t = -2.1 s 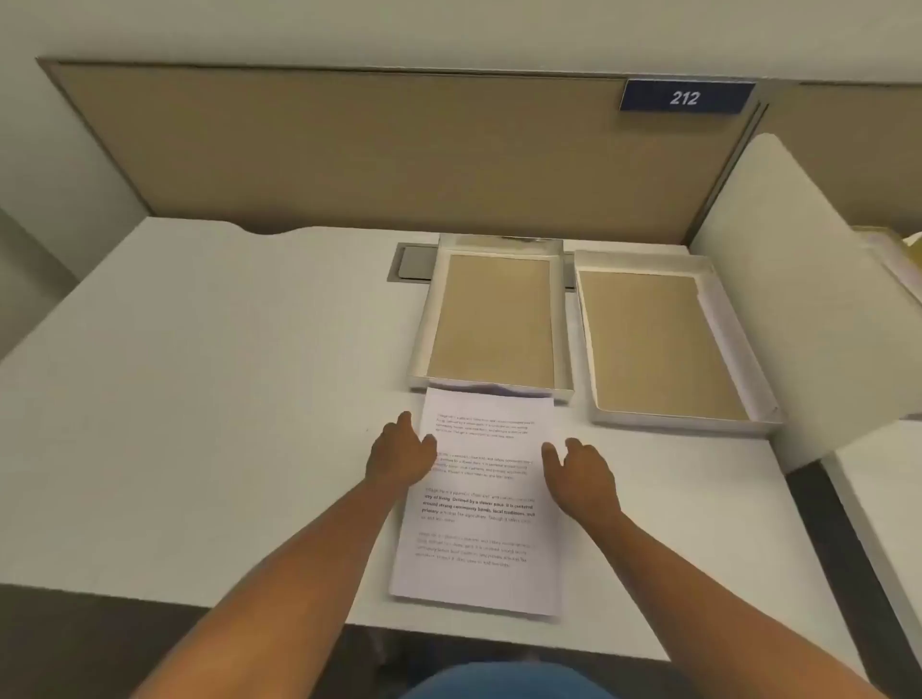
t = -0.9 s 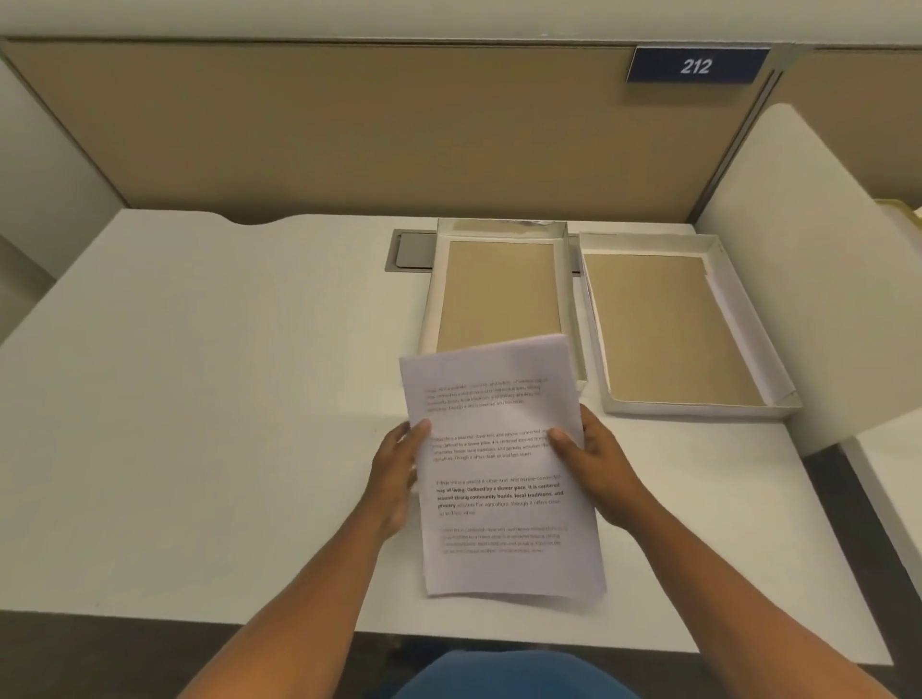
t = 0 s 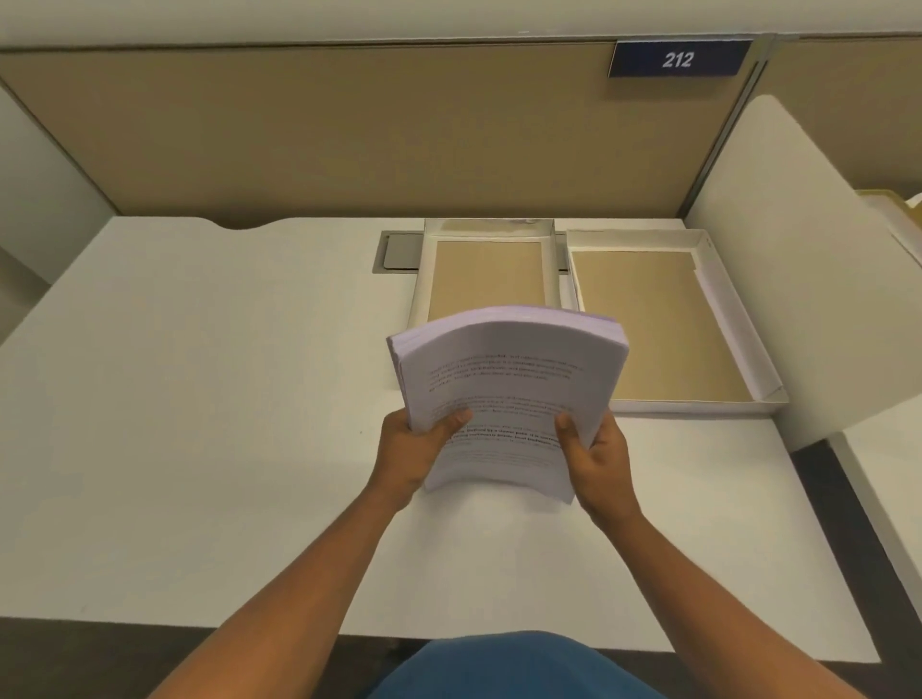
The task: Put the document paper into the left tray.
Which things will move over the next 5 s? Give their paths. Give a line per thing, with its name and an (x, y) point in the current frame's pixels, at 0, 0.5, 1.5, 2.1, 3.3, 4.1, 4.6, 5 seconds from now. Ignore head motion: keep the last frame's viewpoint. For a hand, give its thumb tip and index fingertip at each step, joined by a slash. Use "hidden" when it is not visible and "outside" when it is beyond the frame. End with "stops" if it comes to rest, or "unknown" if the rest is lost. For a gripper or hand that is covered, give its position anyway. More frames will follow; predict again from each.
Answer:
stack of printed white paper: (504, 406) (513, 417) (492, 288) (487, 299) stops
left hand: (469, 414)/(461, 401) (471, 445)/(461, 430) (473, 312)/(461, 315) (467, 313)/(449, 313) (464, 336)/(426, 316) (440, 370)/(429, 343) (449, 372)/(432, 355) (458, 273)/(438, 256)
right hand: (560, 414)/(559, 395) (542, 462)/(544, 437) (524, 308)/(528, 310) (522, 318)/(540, 321) (527, 338)/(554, 321) (532, 369)/(548, 344) (519, 349)/(555, 324) (529, 261)/(545, 259)

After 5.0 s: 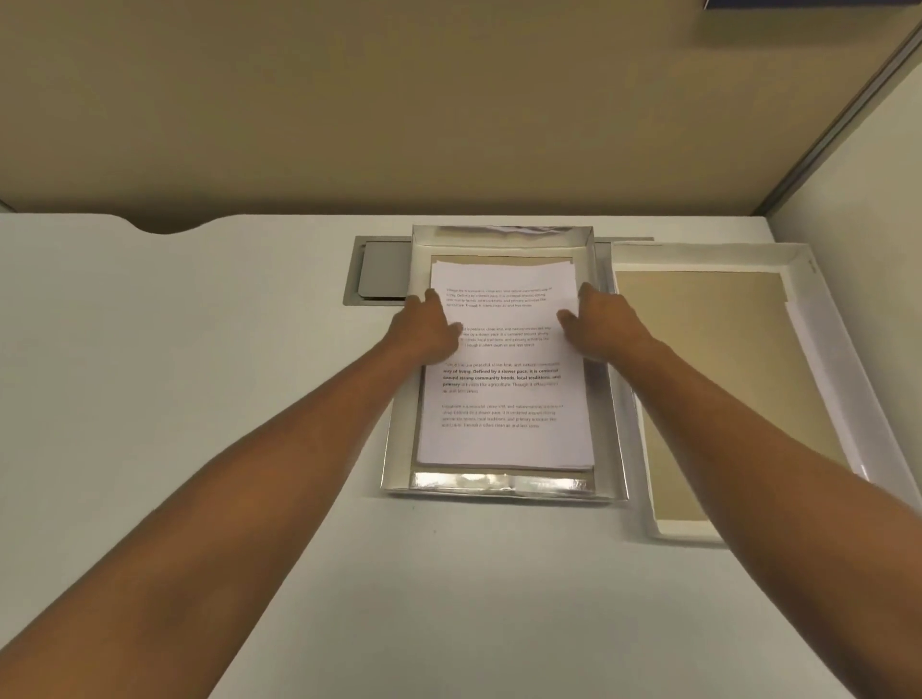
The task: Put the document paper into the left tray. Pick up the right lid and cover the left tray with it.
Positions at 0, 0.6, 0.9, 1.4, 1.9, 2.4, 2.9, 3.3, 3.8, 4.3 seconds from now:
white box lid with floral patches: (752, 386) (752, 386) (752, 386) (752, 386) (752, 386) (785, 367) (715, 191) (546, 224) (505, 320) (507, 338)
left hand: (460, 321)/(431, 290) (440, 291)/(433, 248) (439, 287)/(436, 264) (442, 292)/(426, 257) (470, 334)/(445, 290) (486, 370)/(470, 323) (532, 344)/(544, 361) (407, 348)/(442, 350) (378, 373)/(391, 401) (381, 387)/(392, 424)
right hand: (562, 308)/(583, 299) (565, 278)/(576, 269) (563, 279)/(569, 271) (595, 281)/(608, 262) (632, 418)/(656, 413) (738, 405)/(727, 430) outside (771, 268)/(717, 306) (613, 396)/(628, 399) (614, 415)/(608, 421)

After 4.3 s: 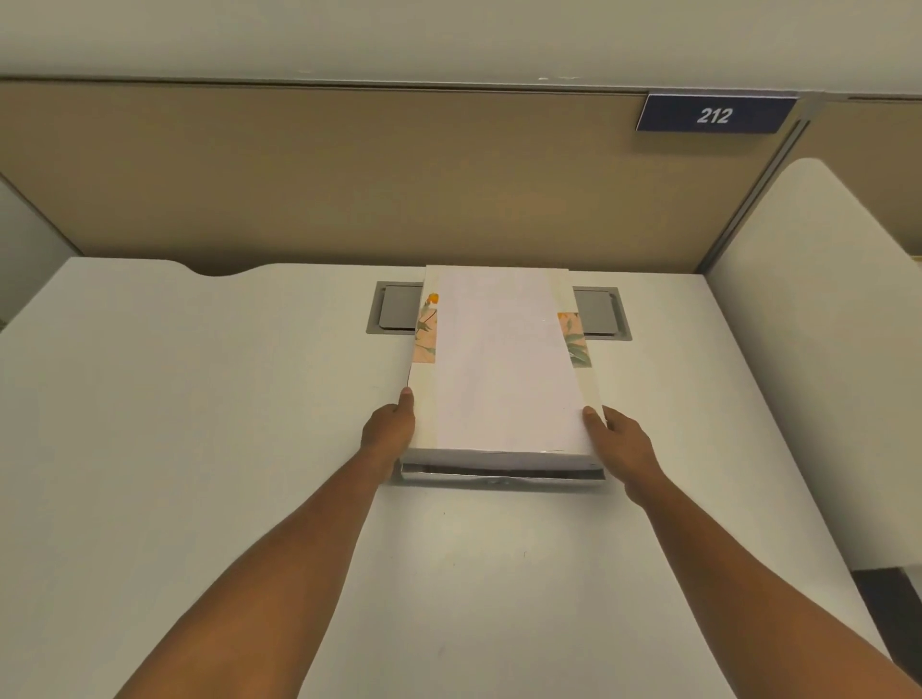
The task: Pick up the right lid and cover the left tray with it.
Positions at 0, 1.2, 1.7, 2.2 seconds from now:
white box lid with floral patches: (503, 359) (505, 367) (504, 378) (502, 380)
left hand: (402, 390)/(408, 424) (413, 429)/(405, 463) (421, 458)/(407, 479) (419, 460)/(400, 440)
right hand: (589, 406)/(585, 418) (600, 452)/(612, 463) (593, 476)/(594, 488) (582, 474)/(581, 440)

